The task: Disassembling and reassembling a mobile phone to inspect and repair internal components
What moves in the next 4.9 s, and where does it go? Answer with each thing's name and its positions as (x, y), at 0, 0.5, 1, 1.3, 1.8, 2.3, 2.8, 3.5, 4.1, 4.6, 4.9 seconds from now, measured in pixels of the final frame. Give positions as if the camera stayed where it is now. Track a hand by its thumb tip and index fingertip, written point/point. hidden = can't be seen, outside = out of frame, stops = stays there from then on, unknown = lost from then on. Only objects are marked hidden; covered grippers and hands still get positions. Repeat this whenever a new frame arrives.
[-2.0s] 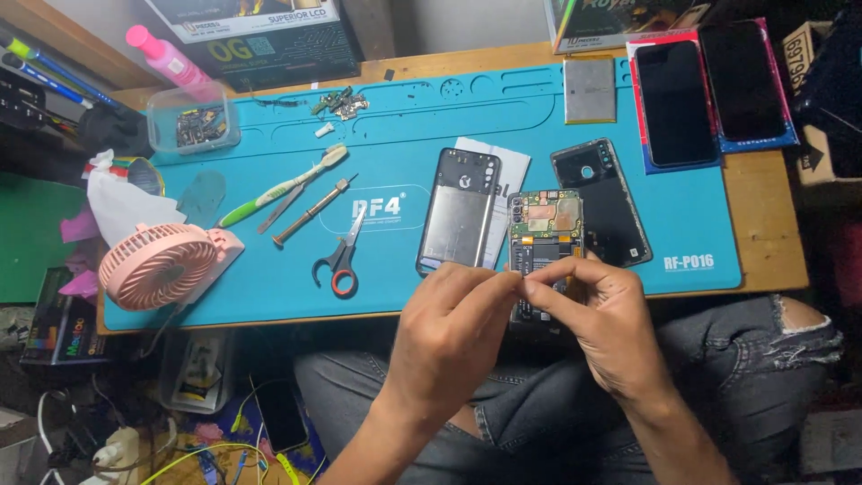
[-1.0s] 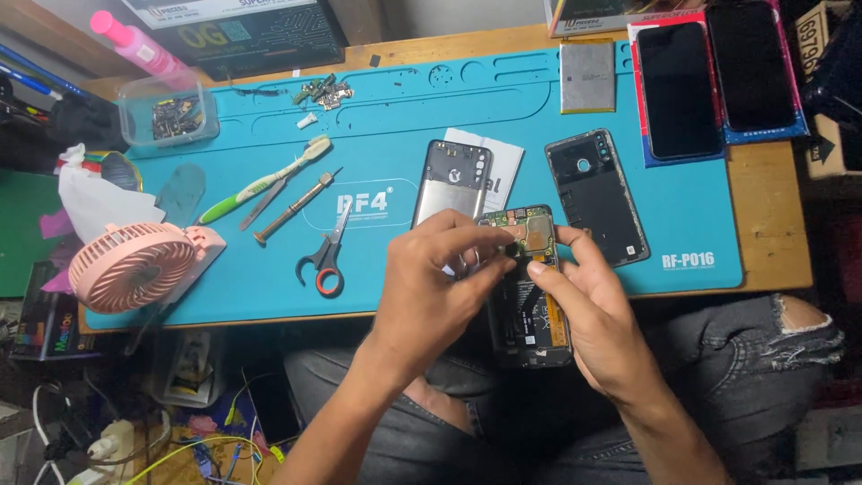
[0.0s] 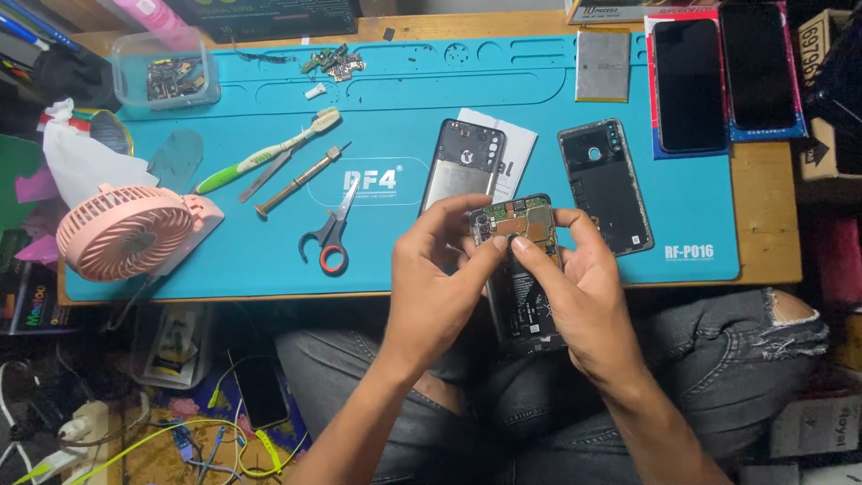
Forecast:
opened smartphone body: (523, 275) (521, 277) (518, 276) (514, 277) (507, 278) (565, 240) (567, 244) (562, 245) (531, 257) stops
phone midframe with silver plate: (461, 183) (461, 183) (461, 183) (461, 183) (461, 183) (461, 183) (472, 194) (450, 202) (434, 235) (494, 233) (514, 238)
small black fingerprint sensor: hidden hidden hidden hidden (500, 239) (572, 196) (575, 201) (572, 200) (542, 211) (531, 210) (533, 210)
left hand: (500, 238)/(495, 202) (502, 237)/(494, 205) (499, 237)/(492, 203) (496, 234)/(487, 202) (489, 233)/(482, 202) (429, 212)/(406, 193) (428, 208)/(423, 215) (416, 203)/(419, 217) (386, 246)/(431, 204) (468, 267)/(482, 205) (486, 271)/(491, 210)
right hand: (519, 239)/(526, 218) (516, 239)/(523, 221) (517, 237)/(523, 222) (515, 241)/(516, 223) (510, 256)/(514, 221) (579, 238)/(590, 185) (584, 246)/(594, 191) (579, 247)/(589, 195) (550, 256)/(553, 200) (535, 256)/(536, 197) (535, 256)/(537, 198)

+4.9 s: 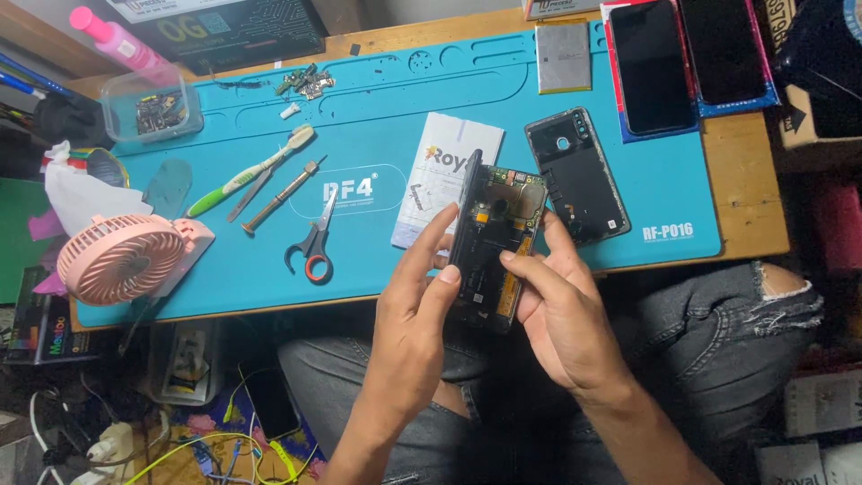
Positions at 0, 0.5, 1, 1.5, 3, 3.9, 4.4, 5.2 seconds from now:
opened smartphone body: (497, 251) (510, 246) (501, 254) (494, 254) (484, 283) (485, 287) (484, 287) (479, 312)
phone midframe with silver plate: (465, 234) (476, 240) (486, 246) (490, 250) (477, 281) (476, 286) (474, 286) (466, 312)
left hand: (449, 269)/(455, 210) (482, 278)/(472, 216) (506, 290)/(481, 222) (519, 291)/(490, 226) (466, 233)/(462, 199) (468, 236)/(462, 208) (456, 222)/(461, 209) (487, 216)/(483, 232)
right hand: (503, 251)/(505, 194) (513, 246)/(505, 193) (531, 232)/(507, 192) (520, 235)/(501, 189) (491, 260)/(478, 223) (491, 263)/(479, 228) (489, 265)/(478, 230) (476, 283)/(459, 250)

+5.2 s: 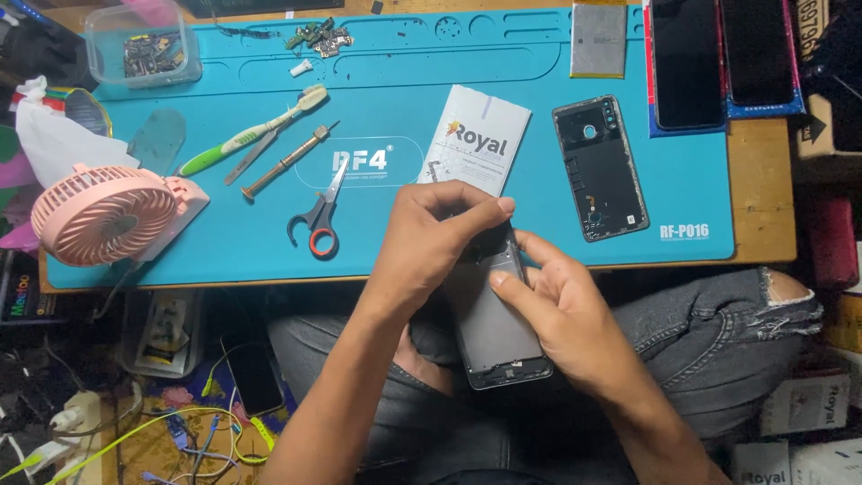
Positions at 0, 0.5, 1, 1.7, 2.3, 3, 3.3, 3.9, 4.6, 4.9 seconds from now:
opened smartphone body: (493, 303) (512, 265) (549, 199) (541, 175) (510, 178) (499, 179) stops
phone midframe with silver plate: (493, 303) (512, 265) (549, 199) (541, 175) hidden hidden hidden hidden hidden hidden
left hand: (511, 204)/(505, 220) (492, 210)/(494, 189) (498, 270)/(507, 289) (532, 274)/(525, 274) (438, 199)/(444, 172) (460, 173)/(456, 160) (484, 175)/(482, 157) (485, 180)/(487, 163) (495, 187)/(495, 165) (484, 176)/(484, 156)
right hand: (492, 273)/(473, 237) (520, 244)/(508, 205) (563, 180)/(560, 135) (559, 160)/(564, 116) (535, 181)/(553, 144) (515, 177)/(524, 157) (508, 183)/(516, 160) (509, 195)/(528, 163) (504, 211)/(513, 173) (526, 165)/(538, 129)

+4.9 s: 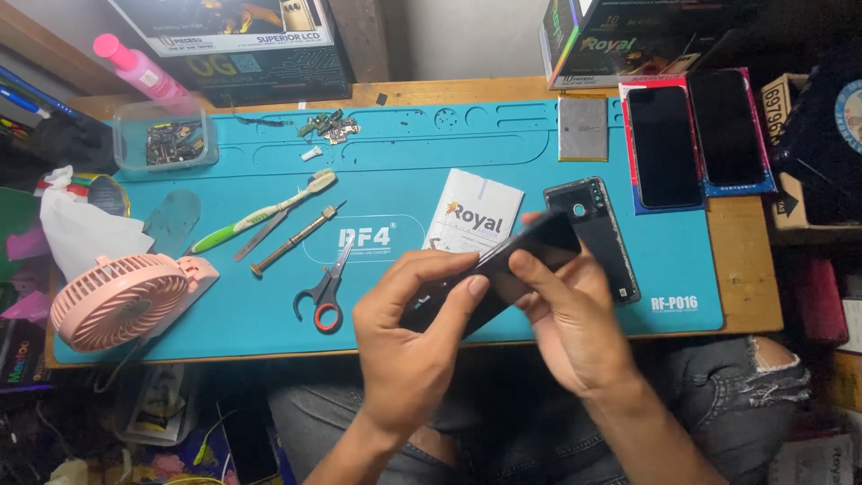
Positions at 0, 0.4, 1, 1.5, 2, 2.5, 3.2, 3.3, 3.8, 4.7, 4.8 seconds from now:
opened smartphone body: (492, 279) (502, 323) (517, 352) (521, 323) (529, 289) (523, 282) (524, 339) (525, 349) (523, 357) (541, 309) (541, 301)
left hand: (477, 278)/(477, 260) (476, 295)/(490, 264) (472, 331)/(478, 322) (462, 301)/(469, 275) (492, 291)/(499, 282) (482, 298)/(482, 298) (494, 314)/(504, 292) (497, 329)/(506, 314) (494, 338)/(510, 327) (511, 312)/(517, 297) (511, 305)/(518, 291)
right hand: (516, 258)/(525, 220) (493, 299)/(461, 254) (491, 326)/(465, 267) (504, 307)/(482, 233) (511, 289)/(528, 206) (493, 299)/(538, 198) (520, 321)/(490, 259) (515, 332)/(487, 283) (516, 339)/(478, 274) (523, 318)/(521, 215) (520, 312)/(522, 207)

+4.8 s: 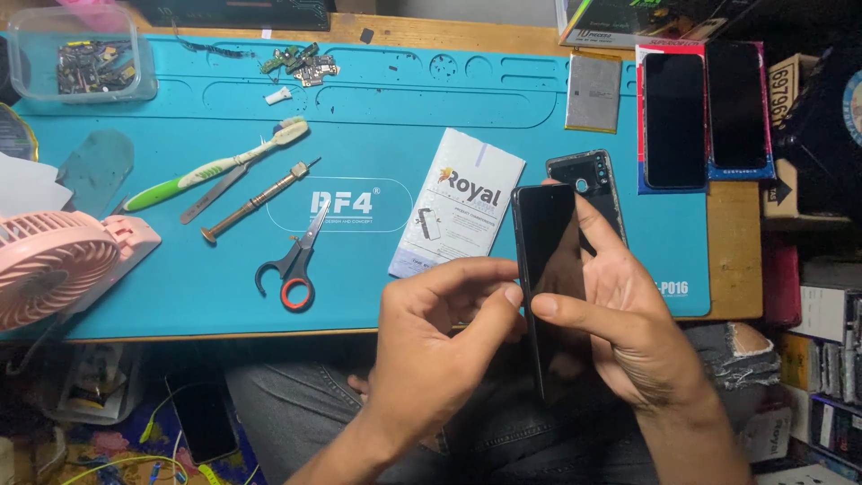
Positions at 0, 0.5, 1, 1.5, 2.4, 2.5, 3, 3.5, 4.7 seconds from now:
opened smartphone body: (552, 288) (551, 271) (560, 266) (564, 297) (567, 313) (564, 317) (573, 300) (557, 308) (588, 277)
left hand: (517, 290)/(525, 274) (512, 288)/(519, 274) (514, 300)/(519, 269) (545, 308)/(553, 275) (531, 319)/(541, 286) (531, 318)/(538, 275) (526, 320)/(533, 311) (526, 325)/(539, 318) (540, 372)/(548, 370)
right hand: (534, 301)/(536, 178) (527, 297)/(564, 167) (533, 288)/(584, 161) (577, 259)/(532, 202) (561, 273)/(586, 204) (559, 276)/(587, 207) (548, 282)/(601, 201) (550, 278)/(558, 197) (598, 233)/(597, 180)

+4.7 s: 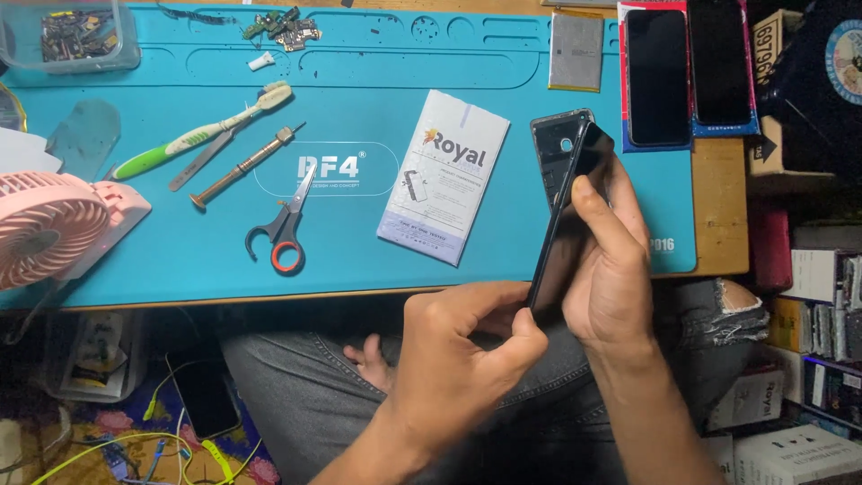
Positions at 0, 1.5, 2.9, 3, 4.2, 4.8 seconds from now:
opened smartphone body: (568, 222) (538, 246) (526, 266) (521, 278) (524, 343) (521, 339)
left hand: (524, 316)/(532, 313) (505, 264)/(512, 235) (501, 266)/(495, 246) (505, 273)/(487, 246) (491, 325)/(489, 302) (490, 318)/(511, 300)
right hand: (578, 180)/(577, 131) (521, 217)/(551, 150) (520, 231)/(514, 170) (514, 241)/(494, 184) (511, 347)/(467, 240) (520, 341)/(467, 244)

